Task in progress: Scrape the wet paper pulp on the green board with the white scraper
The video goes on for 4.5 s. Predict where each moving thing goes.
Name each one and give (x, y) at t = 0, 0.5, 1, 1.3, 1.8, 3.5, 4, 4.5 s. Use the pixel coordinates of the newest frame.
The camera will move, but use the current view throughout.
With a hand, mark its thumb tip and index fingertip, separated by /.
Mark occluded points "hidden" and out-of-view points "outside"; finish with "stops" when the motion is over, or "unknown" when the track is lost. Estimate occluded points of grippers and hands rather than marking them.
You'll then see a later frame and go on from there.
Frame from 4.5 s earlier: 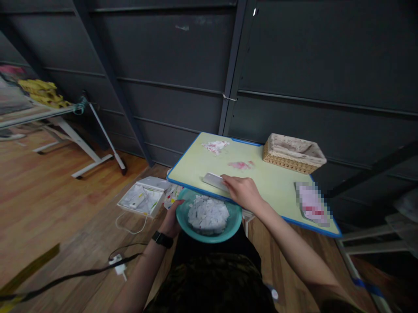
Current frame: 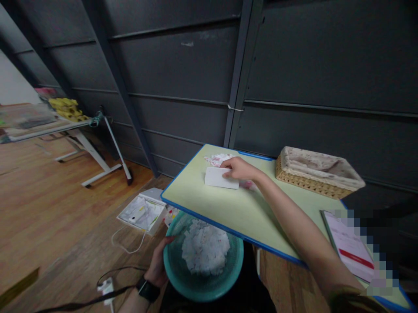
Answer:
white plastic scraper: (221, 177) (216, 181) (216, 193) (234, 199) (214, 198) (233, 165) stops
teal bowl of paper pulp: (204, 256) (201, 252) (201, 251) (208, 262) (212, 268) stops
left hand: (179, 239)/(183, 237) (175, 235)/(179, 233) (172, 233)/(176, 233) (179, 237)/(186, 234) (183, 240)/(191, 234) (190, 255)/(190, 258) (190, 254)/(192, 251) (189, 256)/(193, 250)
right hand: (225, 176)/(220, 174) (221, 179)/(216, 179) (220, 193)/(217, 190) (236, 199)/(233, 192) (219, 202)/(222, 193) (239, 163)/(238, 165) (240, 164)/(240, 168) (238, 164)/(237, 168)

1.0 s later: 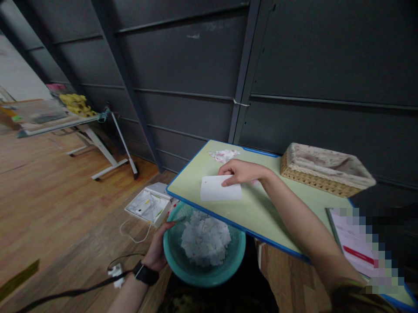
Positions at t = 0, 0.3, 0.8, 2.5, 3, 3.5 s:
white plastic scraper: (220, 188) (237, 194) (218, 192) (237, 161) stops
teal bowl of paper pulp: (204, 243) (211, 253) (215, 258) stops
left hand: (177, 225)/(181, 225) (184, 228)/(190, 226) (187, 231)/(195, 226) (194, 246)/(193, 249) (194, 245)/(195, 243) (192, 246)/(196, 241)
right hand: (224, 187)/(221, 185) (240, 194)/(236, 187) (223, 196)/(226, 187) (244, 159)/(242, 161) stops

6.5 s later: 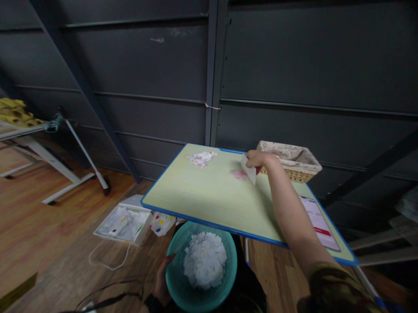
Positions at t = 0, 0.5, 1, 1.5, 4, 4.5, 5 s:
white plastic scraper: (249, 170) (220, 158) (218, 161) (224, 158) (215, 158) (216, 160) (220, 158)
right hand: (251, 168)/(246, 168) (223, 152)/(224, 152) (219, 155)/(219, 154) (227, 149)/(229, 149) (222, 156)/(220, 154) (222, 157)/(221, 156) (226, 156)/(224, 154)

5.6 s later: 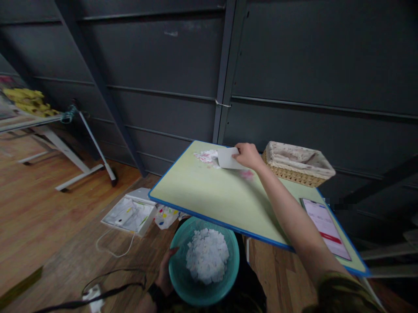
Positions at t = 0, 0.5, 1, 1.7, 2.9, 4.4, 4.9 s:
white plastic scraper: (230, 158) (229, 159) (230, 159) (233, 165) (232, 159) (234, 166) (234, 159)

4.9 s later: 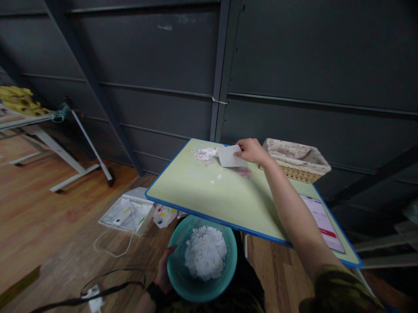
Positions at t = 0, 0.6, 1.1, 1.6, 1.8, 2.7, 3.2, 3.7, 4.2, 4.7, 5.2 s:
white plastic scraper: (231, 156) (228, 162) (223, 170) (202, 195) (196, 202) (225, 154) (224, 157) (219, 158) (218, 159) (218, 159) (224, 156)
left hand: (181, 248)/(183, 242) (181, 249)/(182, 243) (177, 238)/(181, 238) (170, 234)/(177, 234) (170, 234)/(177, 231) unknown
right hand: (237, 154)/(235, 151) (234, 160)/(235, 158) (232, 175)/(227, 172) (213, 200)/(205, 196) (208, 206)/(201, 200) (234, 154)/(233, 153) (234, 158)/(230, 158) (228, 158)/(225, 159) (227, 159)/(224, 159) (228, 159)/(225, 159) (234, 157)/(230, 156)

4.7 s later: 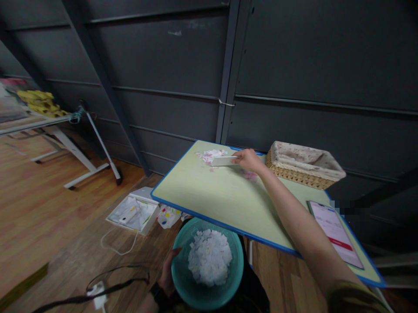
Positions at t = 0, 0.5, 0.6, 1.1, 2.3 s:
white plastic scraper: (224, 161) (230, 158) (230, 160) (223, 163) (216, 170)
right hand: (234, 161)/(231, 161) (240, 159)/(237, 158) (240, 160)/(237, 159) (233, 164)/(231, 165) (229, 169)/(224, 171)

